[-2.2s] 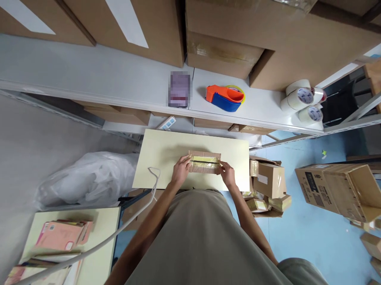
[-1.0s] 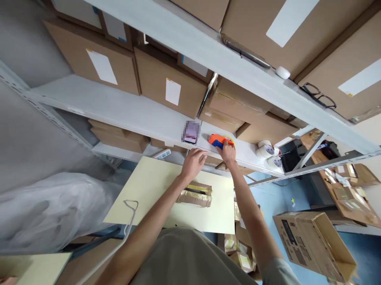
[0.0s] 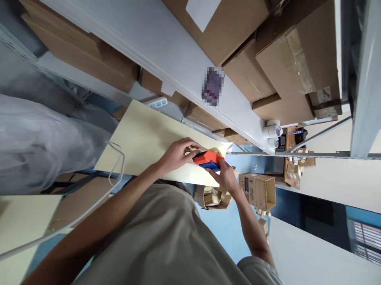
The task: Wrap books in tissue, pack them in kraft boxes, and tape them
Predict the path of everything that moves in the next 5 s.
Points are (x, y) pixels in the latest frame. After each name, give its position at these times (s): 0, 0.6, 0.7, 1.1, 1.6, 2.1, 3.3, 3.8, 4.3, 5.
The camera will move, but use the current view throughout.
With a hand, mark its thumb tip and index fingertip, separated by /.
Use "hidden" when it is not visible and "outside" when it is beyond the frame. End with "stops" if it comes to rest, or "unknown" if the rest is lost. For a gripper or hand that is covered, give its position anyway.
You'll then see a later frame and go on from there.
small kraft box with white labels: (193, 152) (193, 152) (193, 152) (193, 152) (193, 152) (191, 157) (187, 156) (188, 155) (188, 153) (190, 164)
orange and blue tape dispenser: (209, 159) (211, 163) (216, 162) (203, 154) (200, 154) (207, 156) (221, 163) (215, 164) (212, 162) (211, 166)
left hand: (199, 150)/(200, 149) (184, 149)/(181, 152) (180, 145)/(177, 149) (181, 149)/(180, 151) (180, 155)/(177, 143) (186, 156)/(189, 147) (183, 147)/(178, 147) (185, 147)/(179, 147) (185, 148)/(181, 148) (181, 167)/(180, 165)
right hand: (207, 167)/(213, 160) (205, 166)/(218, 168) (207, 163)/(221, 166) (193, 152)/(210, 158) (192, 153)/(207, 158) (199, 155)/(212, 159) (223, 162)/(225, 165) (219, 165)/(220, 164) (214, 166)/(211, 164) (215, 168)/(210, 171)

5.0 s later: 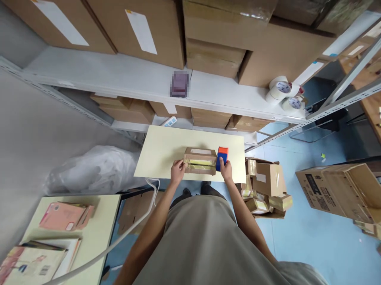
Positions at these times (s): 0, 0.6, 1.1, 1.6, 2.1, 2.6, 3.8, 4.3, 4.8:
orange and blue tape dispenser: (222, 158) (218, 171) (227, 176) (236, 181) (236, 187) (238, 183) (231, 182) (232, 175) (221, 168)
left hand: (186, 163)/(186, 162) (184, 173)/(184, 171) (193, 176)/(194, 171) (227, 178)/(226, 175) (226, 183)/(226, 184) (207, 182)/(207, 182) (201, 176)/(199, 176) (208, 162)/(207, 167) unknown
right hand: (221, 157)/(221, 163) (218, 171)/(217, 175) unknown

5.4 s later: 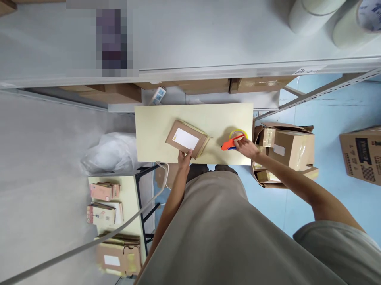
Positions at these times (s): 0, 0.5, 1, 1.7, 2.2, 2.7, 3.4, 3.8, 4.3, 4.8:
small kraft box with white labels: (187, 139) (180, 139) (173, 139) (173, 144) (172, 145) (170, 146) (165, 147) (153, 151) (153, 151) (164, 149)
orange and blue tape dispenser: (234, 141) (213, 131) (192, 152) (203, 145) (211, 149) (219, 138) (198, 134) (181, 82) (176, 28) (176, 32)
right hand: (233, 146)/(232, 141) (216, 134)/(211, 128) (193, 158)/(190, 156) (205, 149)/(203, 146) (213, 153)/(211, 149) (217, 145)/(219, 137) (192, 141)/(197, 139) (175, 96)/(191, 86) (174, 45)/(174, 18) (189, 142)/(192, 145)

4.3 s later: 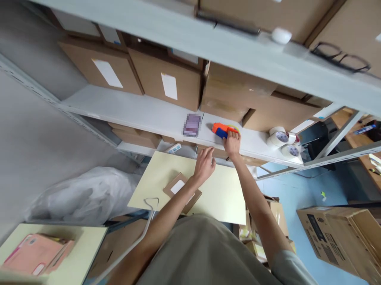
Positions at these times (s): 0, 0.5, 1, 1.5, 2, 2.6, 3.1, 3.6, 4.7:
small kraft box with white labels: (180, 191) (183, 191) (193, 186) (198, 188) (202, 196) (226, 196) (227, 207) (233, 250) outside
left hand: (213, 158)/(216, 148) (180, 178)/(175, 179) (185, 187)/(181, 186) (193, 190)/(185, 197) (191, 194)/(186, 198) (209, 208)/(207, 207) (208, 218)/(208, 215) (212, 258)/(211, 252) (287, 283)/(288, 278)
right hand: (225, 137)/(228, 130) (202, 190)/(200, 195) (209, 191)/(205, 194) (205, 192)/(210, 201) (209, 200)/(209, 204) (235, 214)/(233, 201) (234, 221)/(232, 212) (243, 267)/(240, 258) unknown

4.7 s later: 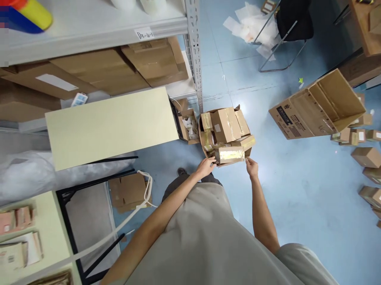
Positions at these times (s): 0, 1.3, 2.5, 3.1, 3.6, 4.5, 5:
small kraft box with white labels: (230, 154) (173, 154) stops
small pink book: (7, 221) (7, 221) (7, 221) (4, 224) (11, 218) outside (21, 121)
left hand: (214, 165)/(217, 162) (88, 204)/(84, 197) (6, 243)/(4, 239) outside outside outside/(0, 192) (10, 137)/(19, 132)

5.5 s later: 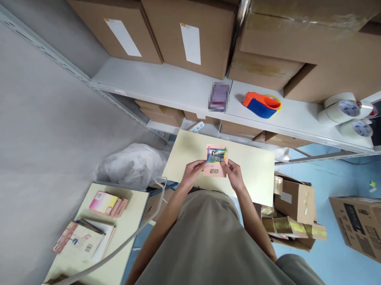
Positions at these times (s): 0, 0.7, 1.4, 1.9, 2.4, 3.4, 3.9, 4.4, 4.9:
small pink book: (215, 162) (214, 164) (209, 163) (207, 164) (208, 164) (210, 165) (198, 167) (188, 144) (188, 144)
left hand: (208, 162)/(208, 162) (212, 169)/(206, 160) (198, 165)/(199, 167) (198, 166)/(197, 162) (194, 169)/(195, 170) (196, 164)/(199, 166) (190, 166)/(190, 165) (173, 154)/(173, 147) (145, 170)/(142, 168)
right hand: (222, 162)/(217, 161) (217, 165)/(217, 170) (221, 165)/(215, 162) (216, 166)/(217, 161) (218, 167)/(215, 168) (221, 162)/(214, 167) (200, 169)/(200, 168) (189, 151)/(192, 149) (158, 164)/(161, 164)

